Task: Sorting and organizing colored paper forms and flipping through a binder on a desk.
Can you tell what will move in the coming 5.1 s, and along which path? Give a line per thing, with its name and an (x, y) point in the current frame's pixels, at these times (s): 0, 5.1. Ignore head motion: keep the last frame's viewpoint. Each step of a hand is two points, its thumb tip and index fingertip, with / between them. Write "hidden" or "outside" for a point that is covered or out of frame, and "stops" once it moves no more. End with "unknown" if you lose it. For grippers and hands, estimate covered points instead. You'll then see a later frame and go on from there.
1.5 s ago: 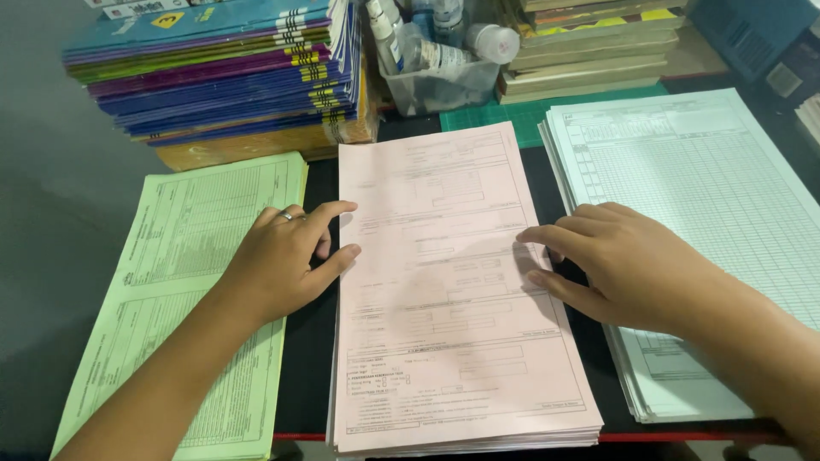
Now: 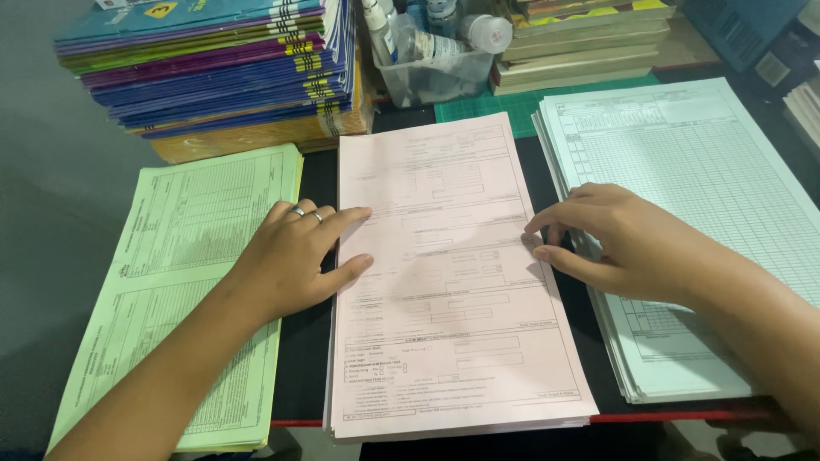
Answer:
left hand: (367, 261)/(365, 214) (499, 220)/(493, 198)

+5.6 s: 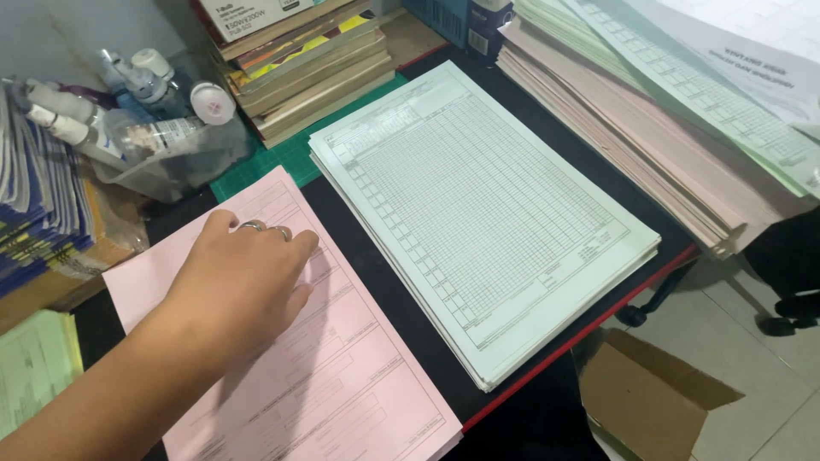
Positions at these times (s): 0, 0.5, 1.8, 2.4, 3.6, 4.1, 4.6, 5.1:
white sheet with printed tables: (676, 24) (713, 33) (458, 202) (458, 204) (392, 206) stops
left hand: (307, 289)/(295, 265) (300, 292)/(294, 267) (330, 199)/(344, 85) (325, 196)/(372, 91) unknown

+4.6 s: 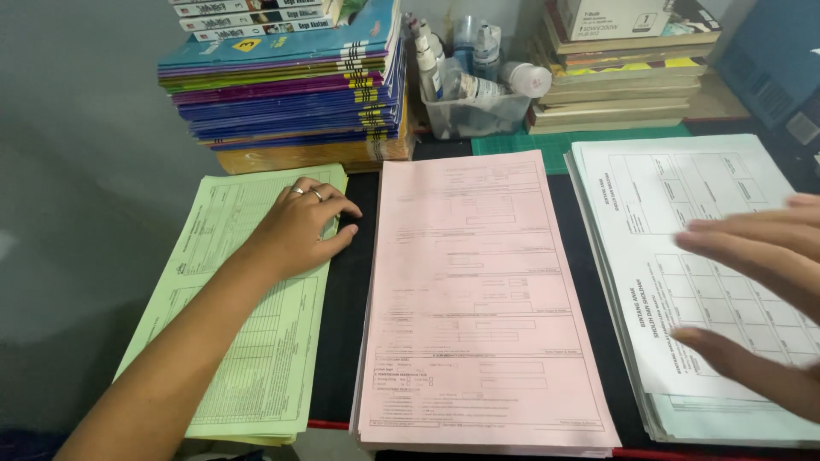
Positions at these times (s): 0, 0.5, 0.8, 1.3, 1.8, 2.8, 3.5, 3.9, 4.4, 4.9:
left hand: (354, 230)/(359, 215) (358, 247)/(369, 224) (366, 249)/(370, 224) (368, 242)/(369, 217) (365, 240)/(372, 202) (365, 243)/(379, 208) (361, 232)/(385, 221) (372, 242)/(390, 225) (372, 272)/(403, 248) (384, 282)/(412, 244)
right hand: (679, 341)/(680, 236) (553, 238)/(539, 218) (550, 231)/(531, 216) (562, 225)/(536, 211) (567, 224)/(539, 210) (560, 230)/(532, 215) (550, 234)/(524, 222) (559, 238)/(526, 229) (570, 282)/(526, 242) (584, 284)/(532, 252)

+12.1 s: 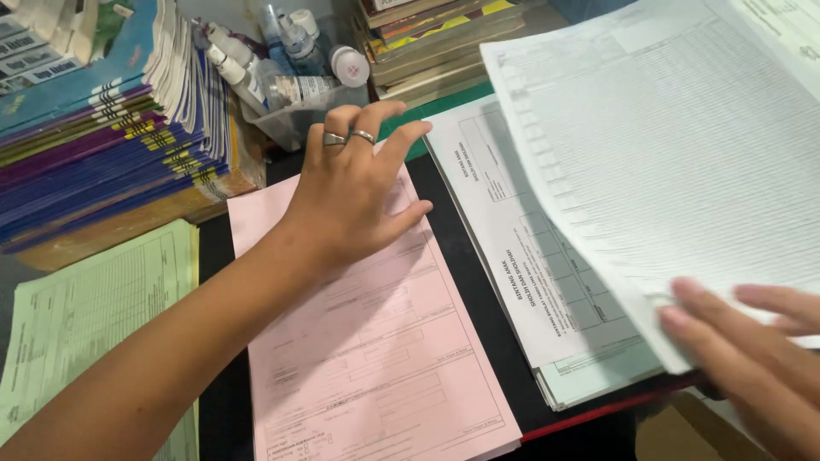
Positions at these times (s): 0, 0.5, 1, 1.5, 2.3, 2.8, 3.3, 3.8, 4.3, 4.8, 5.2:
pale blue grid form sheet: (666, 179) (589, 206) (600, 210) (594, 204) (582, 212) (585, 212) (375, 182) stops
green printed form sheet: (784, 32) (784, 32) (784, 32) (784, 32) (784, 32) (784, 32) (784, 32) outside (767, 191) (287, 307) (161, 361)
left hand: (427, 209)/(422, 129) (428, 167)/(430, 68) (442, 183)/(479, 62) (450, 190)/(465, 46) (437, 177)/(436, 129) (436, 177)/(438, 123) (755, 100)/(743, 94) outside (578, 146)/(595, 181) (167, 324)/(230, 302) (23, 413)/(74, 424)
right hand: (753, 367)/(676, 315) (614, 367)/(568, 332) (674, 321)/(695, 230) (664, 317)/(694, 218) (672, 312)/(691, 218) (664, 300)/(681, 221) (685, 295)/(713, 229) (689, 297)/(725, 245) (691, 290)/(697, 241) (418, 292)/(418, 268) (254, 307)/(229, 287)

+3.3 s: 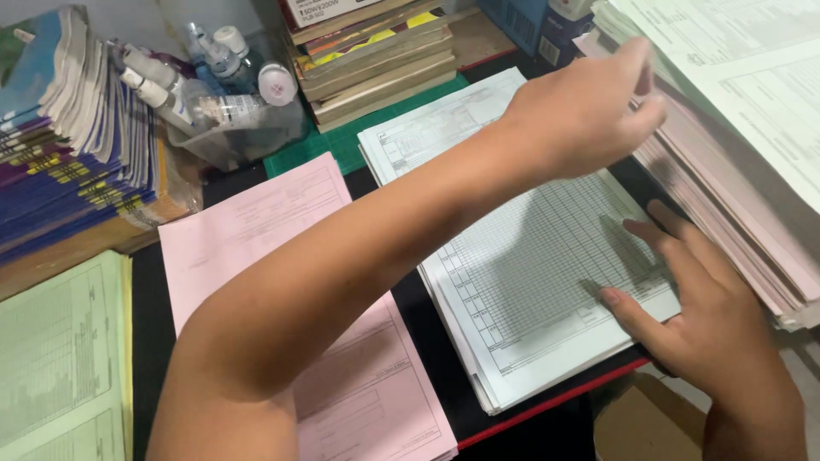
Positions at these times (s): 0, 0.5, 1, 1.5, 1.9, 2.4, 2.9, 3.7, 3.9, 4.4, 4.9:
green printed form sheet: (750, 70) outside (647, 204) (198, 354) (66, 423) outside outside outside outside outside outside
left hand: (648, 110)/(640, 104) (729, 98)/(714, 132) (476, 167)/(501, 198) (72, 379)/(153, 344) outside outside outside outside outside outside outside
right hand: (609, 295)/(629, 230) (611, 297)/(639, 245) (610, 291)/(611, 244) (340, 320)/(337, 296) (183, 346)/(155, 327) (71, 402)/(68, 391) (98, 421)/(104, 399) (86, 452)/(85, 439) (96, 443)/(95, 435) (104, 445)/(97, 431) (98, 449)/(99, 432)

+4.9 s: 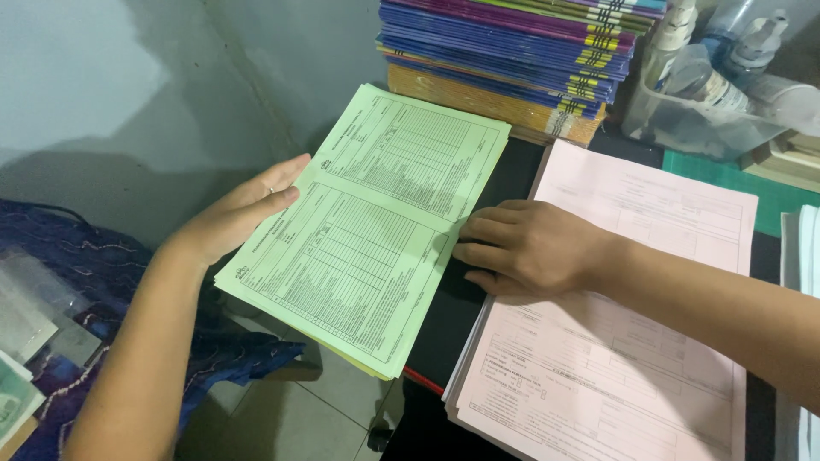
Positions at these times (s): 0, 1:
left hand: (298, 195)/(311, 161) (302, 147)/(317, 121)

